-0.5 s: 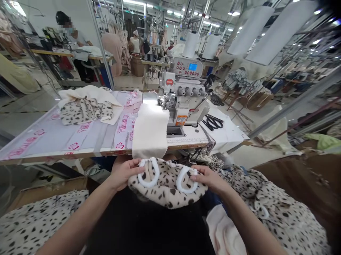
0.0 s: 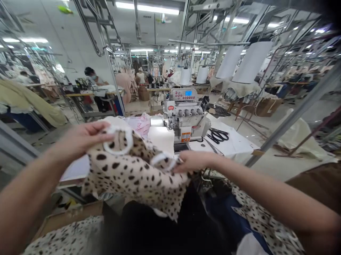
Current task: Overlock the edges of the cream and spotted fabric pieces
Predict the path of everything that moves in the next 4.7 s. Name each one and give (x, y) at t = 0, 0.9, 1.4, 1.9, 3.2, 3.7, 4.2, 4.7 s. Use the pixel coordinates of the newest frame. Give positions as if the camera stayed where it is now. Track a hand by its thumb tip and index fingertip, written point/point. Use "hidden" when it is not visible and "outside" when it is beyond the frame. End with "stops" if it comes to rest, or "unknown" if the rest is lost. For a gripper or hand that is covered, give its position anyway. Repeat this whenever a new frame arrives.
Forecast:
spotted fabric piece: (137, 174) (143, 162) (147, 153) (160, 155) (160, 151) (163, 149) stops
cream fabric piece: (161, 140) (161, 140) (169, 138) (181, 166) (175, 143) (179, 154) (176, 157) (178, 154)
left hand: (110, 136)/(111, 132) (144, 129)/(143, 136) (153, 124)/(154, 126) (168, 128)/(165, 131) (166, 130)/(164, 132) (167, 129)/(165, 131) (165, 128)/(165, 127) (165, 126)/(165, 127)
right hand: (174, 171)/(177, 172) (170, 167)/(161, 162) (163, 156)/(163, 155) (174, 153)/(174, 157) (169, 163)/(168, 165) (172, 131)/(173, 132) (173, 130)/(174, 131) (174, 139)/(175, 142)

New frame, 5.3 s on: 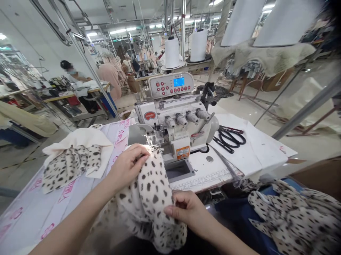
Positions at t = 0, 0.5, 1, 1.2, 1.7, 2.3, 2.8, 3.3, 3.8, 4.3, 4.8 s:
spotted fabric piece: (144, 198) (140, 196) (141, 192) (139, 188) (128, 189) (123, 177) (125, 197) (124, 207) (121, 212) (123, 218) (120, 225)
cream fabric piece: (173, 223) (175, 229) (175, 225) (171, 225) (163, 208) (153, 224) (153, 239) (155, 236) outside (164, 241) (163, 244)
left hand: (147, 155)/(150, 157) (144, 140)/(144, 143) (140, 129)/(144, 127) unknown
right hand: (166, 210)/(178, 216) (159, 198)/(175, 204) (158, 198)/(167, 204) (155, 193)/(163, 199) (151, 232)/(149, 209) (148, 254)/(146, 232) outside outside outside outside outside

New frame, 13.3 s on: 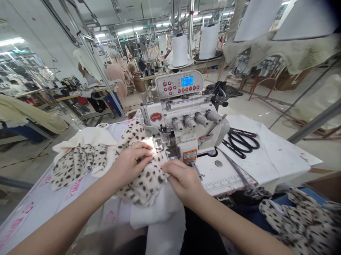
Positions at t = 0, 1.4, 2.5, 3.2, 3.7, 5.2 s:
spotted fabric piece: (140, 166) (141, 168) (143, 172) (142, 164) (142, 167) (143, 180)
cream fabric piece: (160, 216) (163, 215) (173, 229) (179, 223) (170, 218) (177, 230)
left hand: (151, 157)/(152, 159) (146, 223)/(155, 211) (162, 161)/(163, 162) (160, 211)/(164, 202) (149, 210)/(151, 198) (159, 170)/(166, 161)
right hand: (173, 175)/(161, 175) (165, 201)/(166, 182) (162, 197)/(169, 208) (164, 181)/(159, 185) (172, 188)/(166, 203) (166, 180)/(169, 192)

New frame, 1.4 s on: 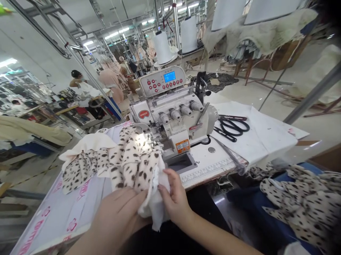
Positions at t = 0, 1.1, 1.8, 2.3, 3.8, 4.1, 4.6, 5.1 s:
spotted fabric piece: (136, 161) (138, 165) (137, 159) (137, 161) (138, 172) stops
cream fabric piece: (158, 198) (168, 208) (173, 203) (165, 200) (171, 209) (172, 207) (172, 205) (172, 204)
left hand: (141, 204)/(149, 194) (154, 153)/(156, 155) (157, 196)/(158, 187) (148, 196)/(147, 186) (152, 161)/(159, 153) (151, 161)/(158, 153) (152, 163)/(156, 154) (147, 162)/(157, 158)
right hand: (162, 188)/(161, 172) (157, 184)/(165, 193) (157, 170)/(155, 175) (165, 175)/(162, 188) (159, 169)/(164, 180) (156, 174)/(164, 177) (158, 177)/(163, 177) (156, 179)/(154, 179)

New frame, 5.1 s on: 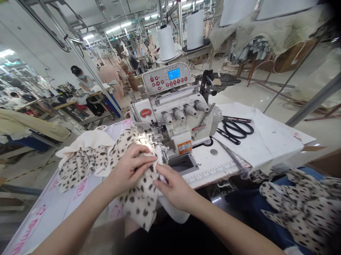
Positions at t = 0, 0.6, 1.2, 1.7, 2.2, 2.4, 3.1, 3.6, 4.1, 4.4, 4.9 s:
spotted fabric piece: (137, 176) (137, 174) (135, 173) (133, 163) (142, 179) (143, 180) (142, 179) (141, 183) (124, 203) (112, 211) (107, 221)
cream fabric piece: (173, 209) (173, 207) (170, 204) (166, 198) (176, 213) (176, 216) (177, 213) outside outside outside outside
left hand: (147, 163)/(158, 159) (149, 166)/(159, 158) (152, 159)/(160, 149) (132, 208)/(138, 202) (151, 177)/(157, 170) (150, 164)/(156, 157) (144, 148)/(147, 150) (161, 254)/(159, 243) outside outside outside
right hand: (156, 182)/(155, 182) (160, 186)/(169, 189) (159, 170)/(165, 174) (166, 172)/(159, 181) (160, 183)/(162, 190) (162, 183)/(165, 190) (157, 176)/(162, 179) outside/(173, 244) outside outside outside

